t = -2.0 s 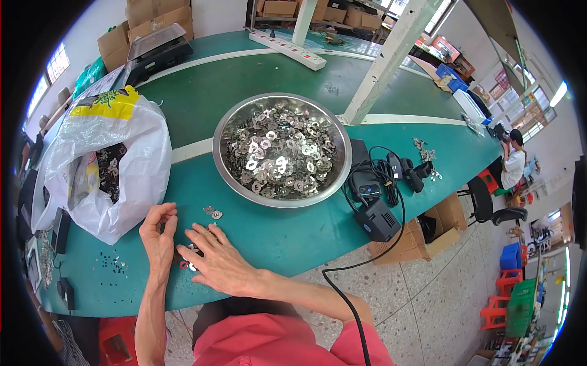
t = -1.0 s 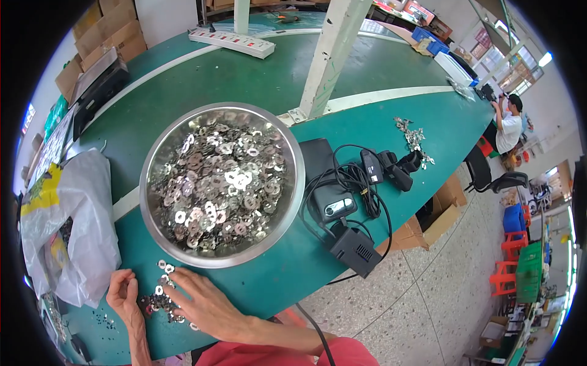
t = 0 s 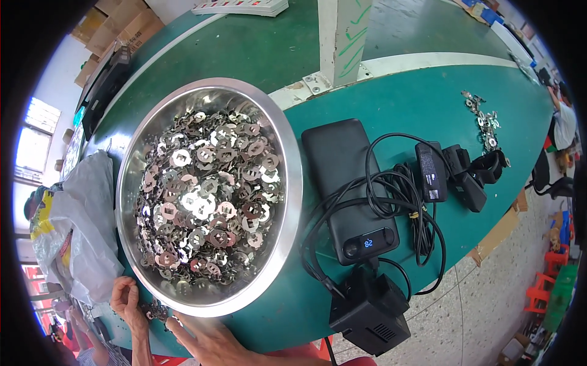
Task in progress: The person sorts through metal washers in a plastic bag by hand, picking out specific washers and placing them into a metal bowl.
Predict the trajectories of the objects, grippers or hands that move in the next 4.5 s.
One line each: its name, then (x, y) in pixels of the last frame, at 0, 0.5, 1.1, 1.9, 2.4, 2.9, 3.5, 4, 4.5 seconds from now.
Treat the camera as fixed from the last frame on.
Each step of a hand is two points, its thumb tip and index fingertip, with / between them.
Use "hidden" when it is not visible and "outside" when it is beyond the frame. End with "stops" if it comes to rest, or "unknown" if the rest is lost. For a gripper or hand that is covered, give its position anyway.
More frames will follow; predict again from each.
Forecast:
handful of metal washers: hidden hidden hidden (152, 301) (149, 301) (142, 290) (139, 292) (143, 287) (150, 286)
small pile of metal washers: (157, 311) (157, 311) (157, 310) (163, 321) stops
left hand: (133, 288)/(131, 283) (135, 288)/(132, 282) (143, 282)/(139, 276) (151, 309)/(145, 294) (147, 302)/(142, 298) (140, 294)/(137, 288) (134, 293)/(127, 286) (136, 297)/(129, 288) (159, 310)/(158, 311)
right hand: (187, 343)/(173, 318) (188, 340)/(176, 320) (175, 326)/(159, 313) (156, 298)/(151, 288) (160, 304)/(148, 291) (143, 290)/(138, 283) (140, 289)/(138, 282) (138, 281)/(137, 278) (140, 275)/(141, 272)

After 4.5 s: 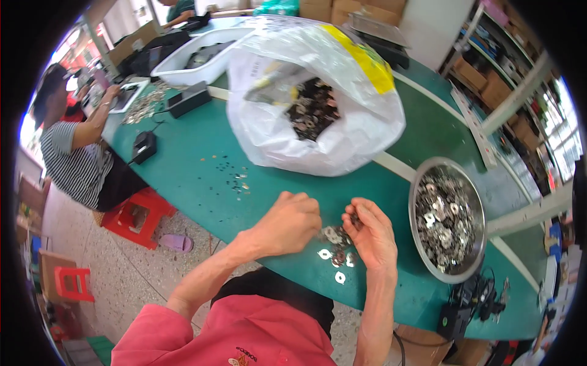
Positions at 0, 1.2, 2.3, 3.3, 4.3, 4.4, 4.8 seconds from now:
left hand: (314, 233)/(312, 232) (354, 216)/(352, 211) (299, 194)/(300, 189) (338, 203)/(334, 197) (353, 202)/(348, 203) (351, 204)/(347, 205) (350, 206)/(346, 208)
right hand: (364, 208)/(357, 204) (377, 206)/(361, 205) (352, 179)/(338, 188) (375, 213)/(365, 212) (392, 202)/(384, 201) (389, 203)/(382, 201) (388, 207)/(378, 196)

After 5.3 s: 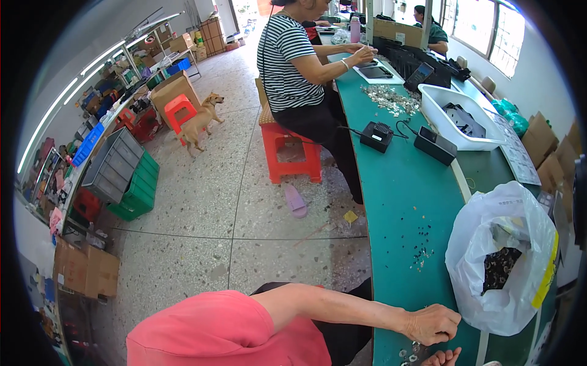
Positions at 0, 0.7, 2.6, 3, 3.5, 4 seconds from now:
left hand: (443, 339)/(442, 337) (441, 344)/(439, 340) (436, 361)/(442, 357) (412, 341)/(415, 340) (408, 339)/(414, 339) (438, 359)/(442, 355)
right hand: (456, 357)/(454, 355) (456, 358)/(455, 355) (449, 350)/(449, 338) (454, 356)/(451, 350) (454, 354)/(451, 347) (448, 351)/(445, 345)

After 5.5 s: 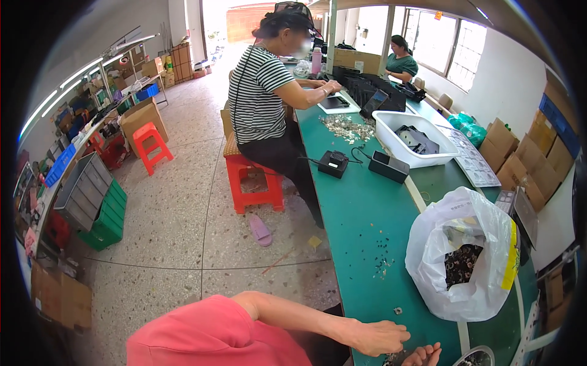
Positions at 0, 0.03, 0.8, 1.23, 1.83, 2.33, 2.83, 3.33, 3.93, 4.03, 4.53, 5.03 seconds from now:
left hand: (379, 352)/(385, 349) (379, 351)/(386, 348) (415, 352)/(420, 348) (389, 328)/(402, 323) (384, 320)/(399, 315) (386, 332)/(393, 329) (421, 353)/(422, 349) (371, 350)/(378, 348) (412, 340)/(424, 335) (418, 351)/(432, 345) outside/(423, 363) outside
right hand: (441, 350)/(437, 345) (441, 350)/(437, 345) (434, 345)/(425, 338) (436, 344)/(431, 339) (433, 347)/(428, 341) (432, 347)/(428, 343) (434, 345)/(426, 338) (436, 346)/(431, 344) (433, 344)/(428, 340) (431, 344)/(426, 339) (434, 351)/(429, 349) (449, 364)/(444, 362)

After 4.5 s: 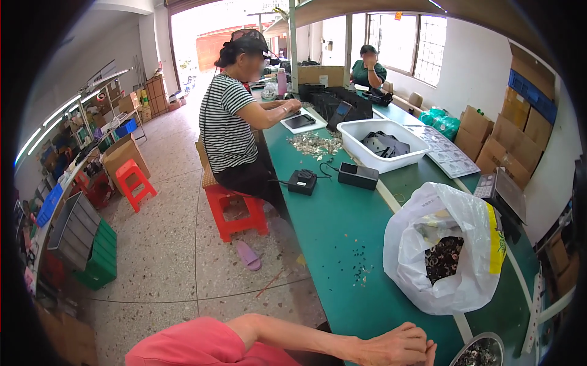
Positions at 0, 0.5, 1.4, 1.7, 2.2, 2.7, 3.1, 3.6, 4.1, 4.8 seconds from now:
handful of metal washers: hidden hidden hidden (423, 363) (405, 361) outside outside outside outside (412, 360)
small pile of metal washers: (388, 360) (388, 360) (388, 360) (388, 360) (388, 360) (388, 360) (402, 355) (406, 331) (410, 335) (410, 335)
left hand: outside/(420, 361) outside (386, 355)/(398, 352) (396, 337)/(401, 338) (412, 353)/(417, 351) outside (389, 357)/(401, 355) (385, 355)/(387, 355) (404, 357)/(411, 358) (413, 349)/(421, 346)
right hand: (434, 347)/(428, 345) (452, 357)/(446, 356) (446, 354)/(442, 351) (440, 349)/(437, 344) (429, 345)/(419, 338) (441, 365)/(436, 360) outside/(436, 362) (440, 363)/(434, 358) outside/(436, 363) (434, 348)/(426, 343)

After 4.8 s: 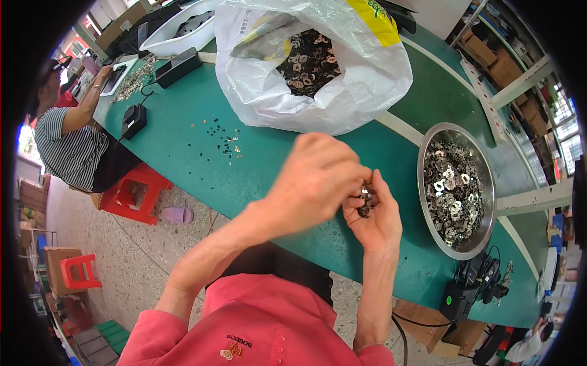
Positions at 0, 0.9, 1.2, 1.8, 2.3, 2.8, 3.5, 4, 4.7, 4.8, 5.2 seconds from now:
handful of metal washers: (366, 200) (359, 198) (358, 200) (355, 199) (361, 201) (352, 200) hidden hidden hidden hidden hidden
left hand: (350, 190)/(356, 181) (301, 198)/(311, 194) (299, 185)/(307, 182) (332, 179)/(341, 169) (298, 192)/(304, 187) (331, 185)/(337, 177) (307, 165)/(310, 159) (303, 158)/(309, 151) (289, 188)/(299, 168) (295, 188)/(305, 172) (308, 178)/(321, 173)
right hand: (382, 172)/(367, 172) (372, 175)/(356, 172) (372, 177)/(355, 173) (375, 175)/(355, 170) (371, 177)/(354, 174) (368, 178)/(350, 172) (507, 173)/(499, 159) (329, 206)/(342, 170) (313, 197)/(320, 171) (312, 197)/(318, 172) (316, 192)/(322, 171)

